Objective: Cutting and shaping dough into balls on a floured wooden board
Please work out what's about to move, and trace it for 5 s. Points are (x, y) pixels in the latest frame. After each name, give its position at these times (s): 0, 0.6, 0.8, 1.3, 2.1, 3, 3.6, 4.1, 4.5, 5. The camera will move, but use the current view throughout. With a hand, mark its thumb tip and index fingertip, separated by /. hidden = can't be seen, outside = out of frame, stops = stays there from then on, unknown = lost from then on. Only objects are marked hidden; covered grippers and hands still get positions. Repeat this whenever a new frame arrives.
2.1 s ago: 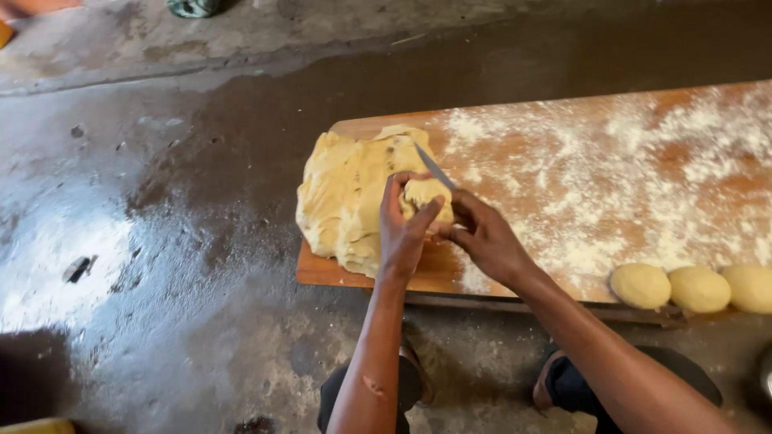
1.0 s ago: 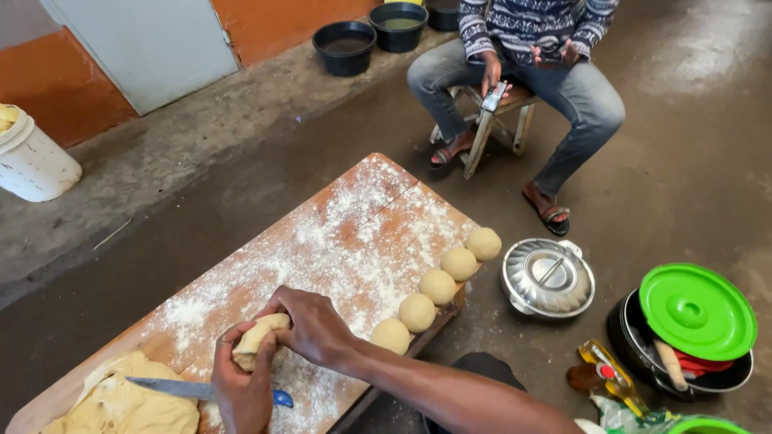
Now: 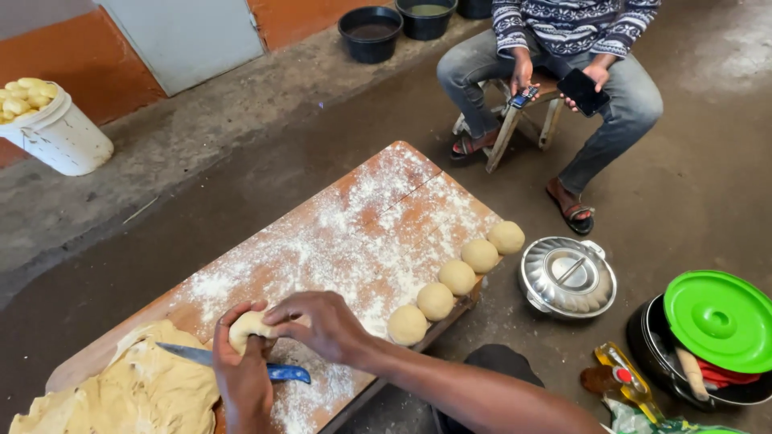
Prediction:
small dough ball: (253, 329) (261, 323) (258, 325) (269, 325) (254, 331) (258, 339) (116, 422) (181, 394) (211, 364) (232, 346)
left hand: (262, 329)/(249, 306) (269, 323)/(250, 305) (264, 323)/(249, 300) (273, 322)/(255, 314) (262, 330)/(249, 314) (256, 329)/(247, 319) (120, 416)/(93, 406) (180, 394)/(173, 366) (206, 362)/(190, 346) (232, 344)/(217, 331)
right hand: (272, 330)/(267, 321) (282, 333)/(269, 299) (272, 333)/(277, 308) (272, 329)/(272, 305) (271, 335)/(276, 313) (262, 332)/(265, 325) (185, 397)/(167, 381) (195, 390)/(198, 359) (228, 359)/(225, 346) (242, 356)/(246, 324)

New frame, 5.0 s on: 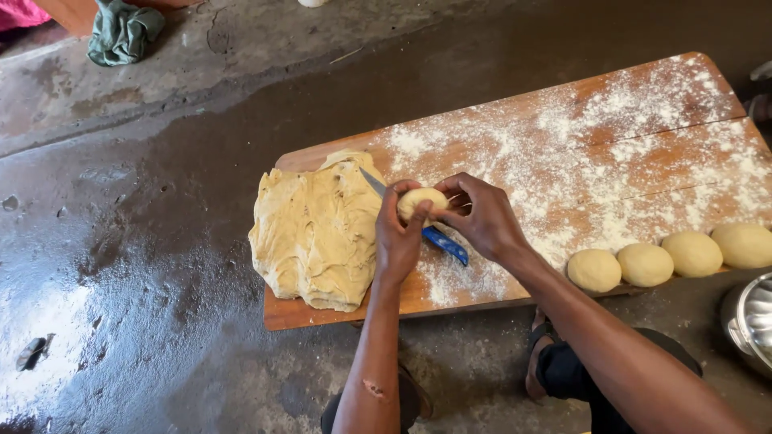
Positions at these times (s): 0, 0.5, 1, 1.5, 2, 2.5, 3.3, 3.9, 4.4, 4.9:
blue-handled knife: (426, 230) (426, 230) (426, 230) (426, 230) (426, 230) (426, 230) (426, 230) (385, 234) (326, 299) (370, 304)
small dough ball: (422, 204) (432, 203) (420, 198) (437, 203) (474, 221) (548, 273) stops
left hand: (428, 202)/(418, 185) (428, 202)/(424, 178) (391, 188)/(402, 176) (423, 187)/(429, 168) (479, 226)/(464, 202) (565, 302)/(546, 248) (547, 293)/(515, 227) (380, 282)/(322, 273) (325, 304)/(313, 298) (365, 312)/(315, 306)
right hand: (429, 216)/(439, 191) (440, 217)/(448, 189) (428, 221)/(436, 203) (439, 218)/(447, 186) (519, 174)/(530, 148) (566, 154)/(575, 142) (498, 184)/(499, 176) (402, 266)/(410, 256) (351, 305)/(355, 287) (400, 319)/(400, 301)

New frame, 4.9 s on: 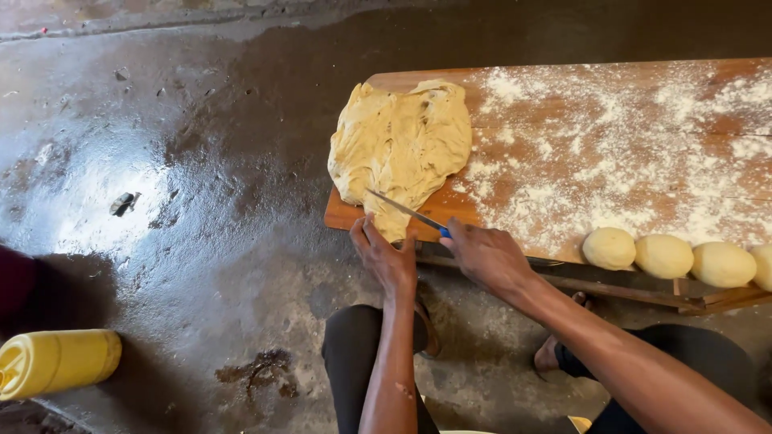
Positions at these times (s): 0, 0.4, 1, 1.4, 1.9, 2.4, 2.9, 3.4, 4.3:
blue-handled knife: (428, 222) (393, 226) (454, 132) stops
small dough ball: (390, 223) (383, 242) (438, 175) (461, 168) (443, 170) (471, 164) (479, 157) (364, 152) (424, 156)
left hand: (415, 236)/(373, 216) (388, 242)/(375, 230) (447, 173)/(441, 155) (476, 163)/(472, 129) (445, 165)/(444, 120) (475, 156)/(471, 139) (494, 163)/(483, 128) (371, 157)/(357, 133) (432, 159)/(431, 136)
right hand: (447, 249)/(450, 235) (412, 247)/(416, 238) (451, 195)/(461, 148) (459, 190)/(471, 163) (447, 191)/(462, 145) (470, 181)/(480, 150) (483, 165)/(490, 140) (422, 184)/(426, 163) (446, 177)/(453, 125)

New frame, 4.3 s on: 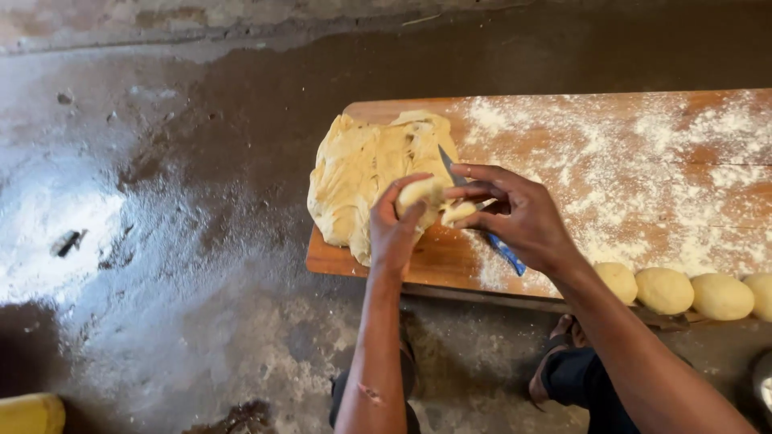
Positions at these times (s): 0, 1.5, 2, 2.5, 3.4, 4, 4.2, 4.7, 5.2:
small dough ball: (419, 198) (431, 204) (431, 197) (418, 196) (440, 200) (351, 188) (368, 192) (429, 189) (434, 194)
left hand: (428, 201)/(424, 176) (443, 207)/(422, 191) (430, 209)/(429, 174) (422, 205)/(425, 177) (462, 197)/(440, 179) (364, 189)/(344, 170) (376, 188)/(369, 169) (438, 195)/(432, 167) (440, 200)/(438, 166)
right hand: (449, 226)/(453, 168) (439, 205)/(448, 186) (436, 210)/(444, 183) (431, 211)/(445, 191) (449, 198)/(458, 187) (423, 209)/(416, 176) (423, 210)/(419, 203) (436, 203)/(448, 184) (439, 215)/(448, 188)

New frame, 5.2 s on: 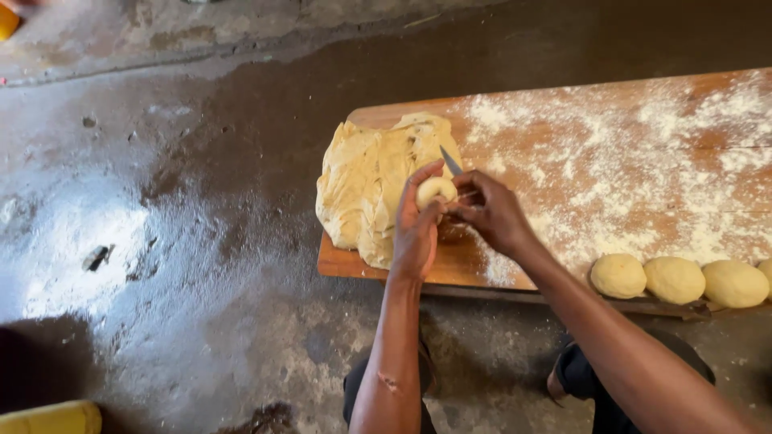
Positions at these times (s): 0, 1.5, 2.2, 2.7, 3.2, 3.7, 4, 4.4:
blue-handled knife: (456, 170) (456, 170) (485, 205) (606, 149) (577, 138) (540, 149) (511, 158) (468, 174)
small dough ball: (437, 194) (426, 213) (464, 229) (571, 275) (575, 274) (561, 278) stops
left hand: (442, 200)/(438, 167) (392, 179)/(410, 174) (461, 233)/(447, 207) (564, 280)/(555, 247) (572, 299)/(560, 257) (556, 299)/(535, 241) (406, 248)/(392, 228) (359, 239)/(347, 228)
right hand: (443, 214)/(451, 188) (423, 231)/(432, 196) (489, 246)/(490, 222) (593, 187)/(600, 170) (582, 179)/(591, 161) (538, 152)/(548, 136) (517, 188)/(532, 180) (481, 199)/(492, 184)

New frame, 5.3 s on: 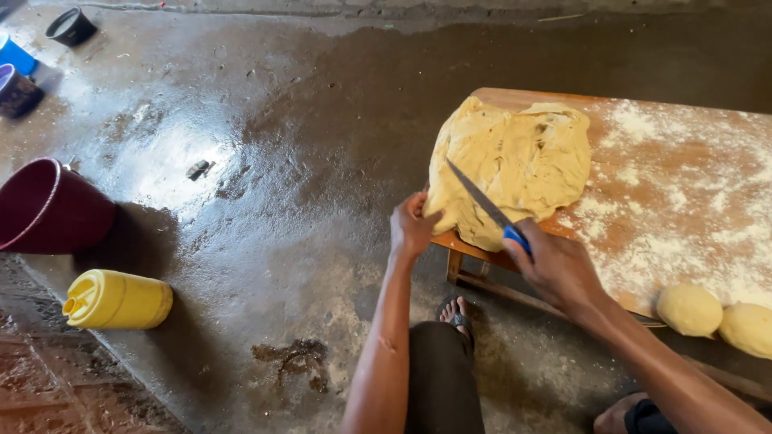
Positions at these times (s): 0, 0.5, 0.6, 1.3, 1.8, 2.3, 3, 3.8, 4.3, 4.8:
blue-handled knife: (498, 217) (461, 246) (462, 247) (449, 229) (556, 178) (557, 166) stops
small dough ball: hidden (432, 230) (431, 229) (431, 236) (476, 191) (594, 186) (593, 175) (619, 186) (599, 178) (588, 182)
left hand: (447, 216)/(434, 197) (428, 244)/(418, 225) (428, 246)/(417, 225) (437, 245)/(423, 227) (500, 194)/(474, 161) (604, 197)/(610, 159) (610, 173)/(619, 145) (627, 193)/(636, 163) (596, 183)/(614, 149) (596, 182)/(586, 164)
right hand: (507, 247)/(514, 238) (476, 271)/(484, 276) (484, 287)/(491, 284) (462, 266)/(472, 254) (541, 212)/(558, 171) (590, 204)/(608, 187) (600, 195)/(608, 183) (615, 202)/(634, 181) (596, 197)/(623, 170) (592, 193)/(605, 167)

